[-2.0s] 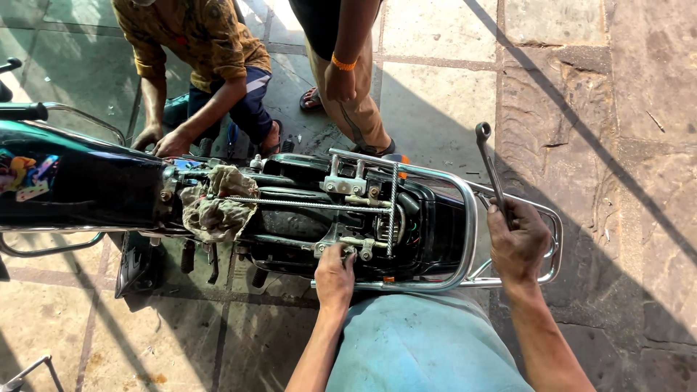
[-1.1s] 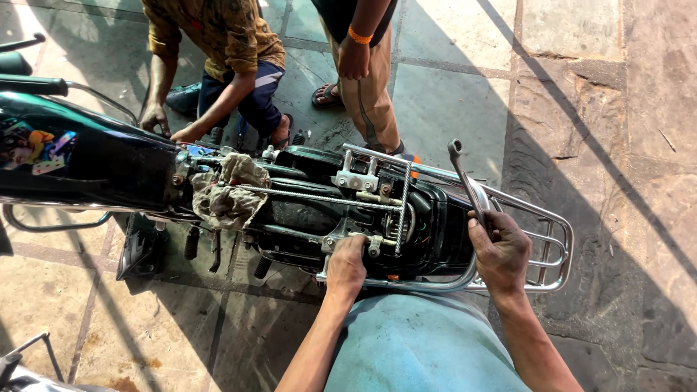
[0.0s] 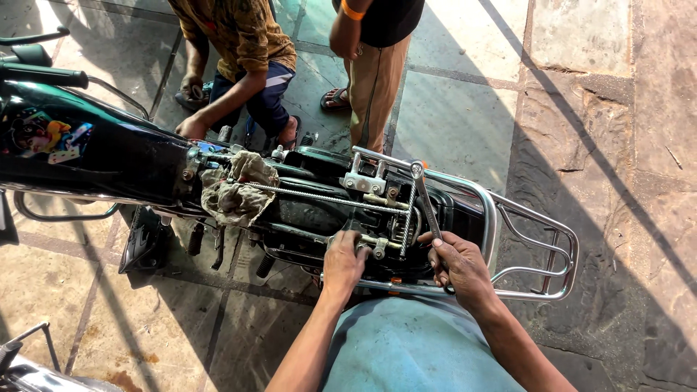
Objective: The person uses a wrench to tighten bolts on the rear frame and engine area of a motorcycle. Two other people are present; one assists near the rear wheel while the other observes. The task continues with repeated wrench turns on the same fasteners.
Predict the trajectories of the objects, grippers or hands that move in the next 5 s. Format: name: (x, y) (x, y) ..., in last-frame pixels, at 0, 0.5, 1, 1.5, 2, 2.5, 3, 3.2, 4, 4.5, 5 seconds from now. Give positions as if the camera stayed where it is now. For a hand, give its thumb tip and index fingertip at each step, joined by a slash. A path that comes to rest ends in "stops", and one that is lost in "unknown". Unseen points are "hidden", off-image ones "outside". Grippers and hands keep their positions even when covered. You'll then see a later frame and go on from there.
steel ring wrench: (432, 226) (420, 234) (382, 285) (373, 281) (365, 283) (345, 282) (341, 276) (370, 278) (374, 271) (380, 272) (363, 278)
left hand: (364, 250)/(360, 237) (357, 251)/(362, 243) (356, 240)/(352, 229) (355, 238)/(343, 222) (354, 240)/(347, 223) (353, 240)/(348, 223) (352, 240)/(348, 222) (351, 239)/(347, 223) (353, 236)/(352, 222) stops
right hand: (437, 241)/(421, 242) (426, 244)/(412, 246) (385, 288)/(386, 300) (368, 280)/(367, 285) (365, 288)/(369, 290) (345, 275)/(347, 280) (336, 271)/(335, 276) (360, 277)/(364, 283) (368, 277)/(371, 287) (373, 272)/(376, 287) (358, 268)/(364, 270)

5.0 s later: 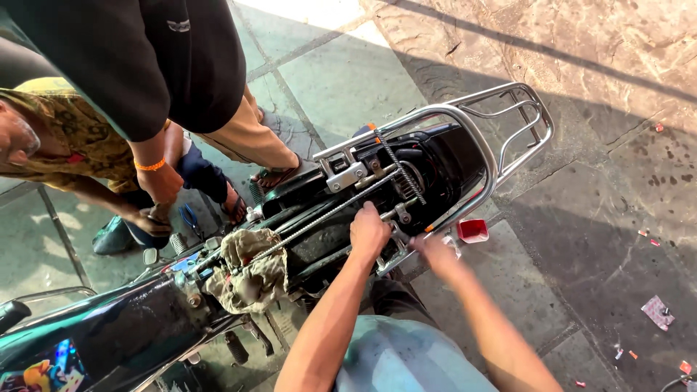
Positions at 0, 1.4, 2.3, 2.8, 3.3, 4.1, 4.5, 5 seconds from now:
steel ring wrench: (415, 245) (403, 267) (423, 234) (415, 266) (404, 266) (361, 289) (406, 239) (398, 279)
left hand: (385, 222)/(371, 212) (387, 221)/(378, 213) (388, 221)/(374, 212) (385, 216)/(378, 208) (374, 233)/(372, 228) (362, 239)/(366, 234) (361, 244)/(358, 237) (370, 233)/(359, 239)
right hand: (405, 242)/(409, 240) (403, 250)/(403, 253) (417, 234)/(422, 237) (409, 244)/(413, 261) (396, 259)/(397, 259) (371, 275)/(368, 274) (400, 245)/(402, 245) (396, 274)/(390, 277)

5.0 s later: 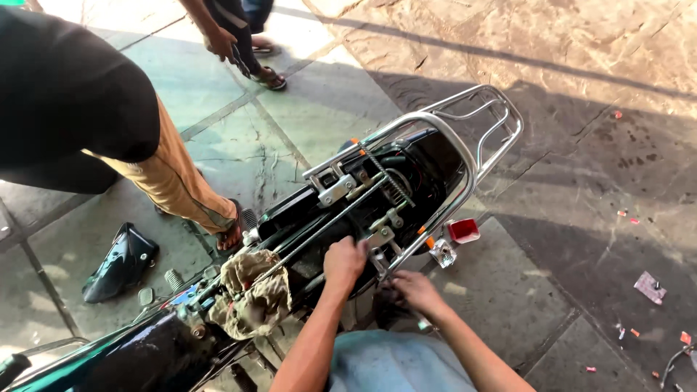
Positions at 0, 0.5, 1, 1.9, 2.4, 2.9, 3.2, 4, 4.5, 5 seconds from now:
steel ring wrench: (394, 285) (414, 294) (410, 284) (412, 285) (417, 282) (399, 272) (395, 257) (408, 257) (395, 275) (396, 273)
left hand: (362, 243)/(352, 250) (364, 252)/(362, 244) (361, 262)/(364, 254) (367, 268)/(370, 260) (365, 262)/(364, 258) (355, 256)/(351, 255) (362, 257)/(354, 258) stops
right hand: (392, 280)/(386, 285) (411, 282)/(406, 290) (406, 276)/(400, 283) (404, 272)/(399, 280) (410, 271)/(406, 280) (395, 270)/(399, 276) (393, 258)/(393, 258) (395, 263)/(397, 264) (388, 274)/(394, 276) (386, 272)/(389, 276)

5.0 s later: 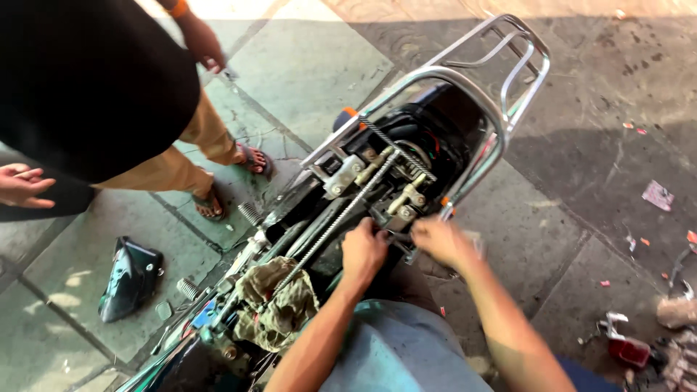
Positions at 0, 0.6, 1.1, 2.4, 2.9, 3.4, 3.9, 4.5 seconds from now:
steel ring wrench: (420, 240) (429, 214) (420, 253) (409, 273) (431, 243) (435, 233) (411, 278) (405, 274)
right hand: (410, 241)/(412, 244) (417, 228)/(418, 225) (410, 248)/(410, 248) (404, 264)/(398, 268) (413, 243)/(414, 238) (419, 237)/(422, 237) (407, 259)/(404, 262) (402, 256)/(397, 262)

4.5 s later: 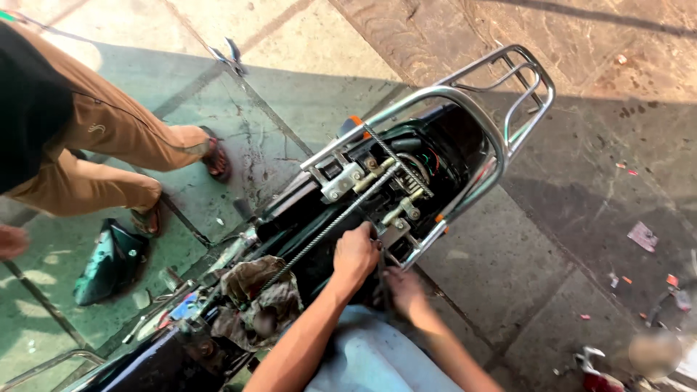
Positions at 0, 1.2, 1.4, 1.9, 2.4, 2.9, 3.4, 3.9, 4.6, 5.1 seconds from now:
steel ring wrench: (387, 283) (423, 230) (411, 260) (421, 253) (393, 276) (420, 260) (424, 249) (398, 276) (376, 198) (357, 225)
left hand: (379, 242)/(372, 237) (377, 242)/(368, 238) (376, 241)/(368, 236) (374, 241)/(367, 236) (376, 241)/(372, 234) (379, 241)/(369, 237) (375, 243)/(368, 238) (369, 236)/(368, 231) (330, 188)/(326, 187) (331, 187)/(328, 182)
right hand: (385, 265)/(380, 271) (410, 238)/(410, 237) (400, 252)/(399, 254) (405, 249)/(408, 248) (393, 269)/(386, 267) (400, 254)/(399, 252) (406, 248)/(417, 253) (391, 268)/(393, 272) (368, 200)/(378, 198) (356, 227)/(354, 228)

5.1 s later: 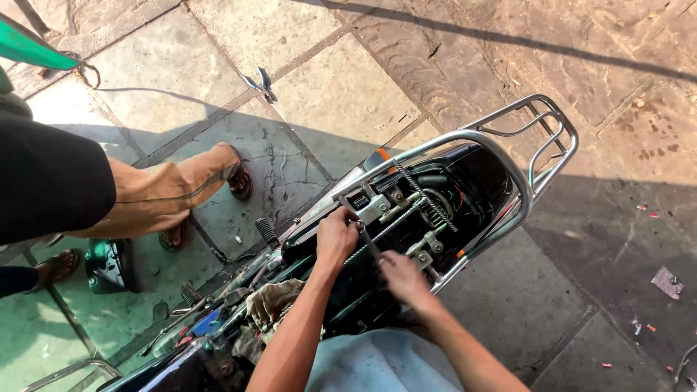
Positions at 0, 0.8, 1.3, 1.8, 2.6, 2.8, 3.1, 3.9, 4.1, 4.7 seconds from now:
steel ring wrench: (380, 259) (395, 253) (349, 270) (397, 242) (404, 238) (366, 270) (374, 264) (397, 251) (346, 276) (399, 242)
right hand: (379, 261)/(376, 261) (399, 257)/(398, 255) (346, 278)/(340, 277) (403, 240)/(404, 239) (414, 241)/(416, 241) (365, 265)/(347, 270) (378, 275)/(376, 278) (402, 253)/(404, 251) (345, 277)/(347, 282) (399, 241)/(400, 240)

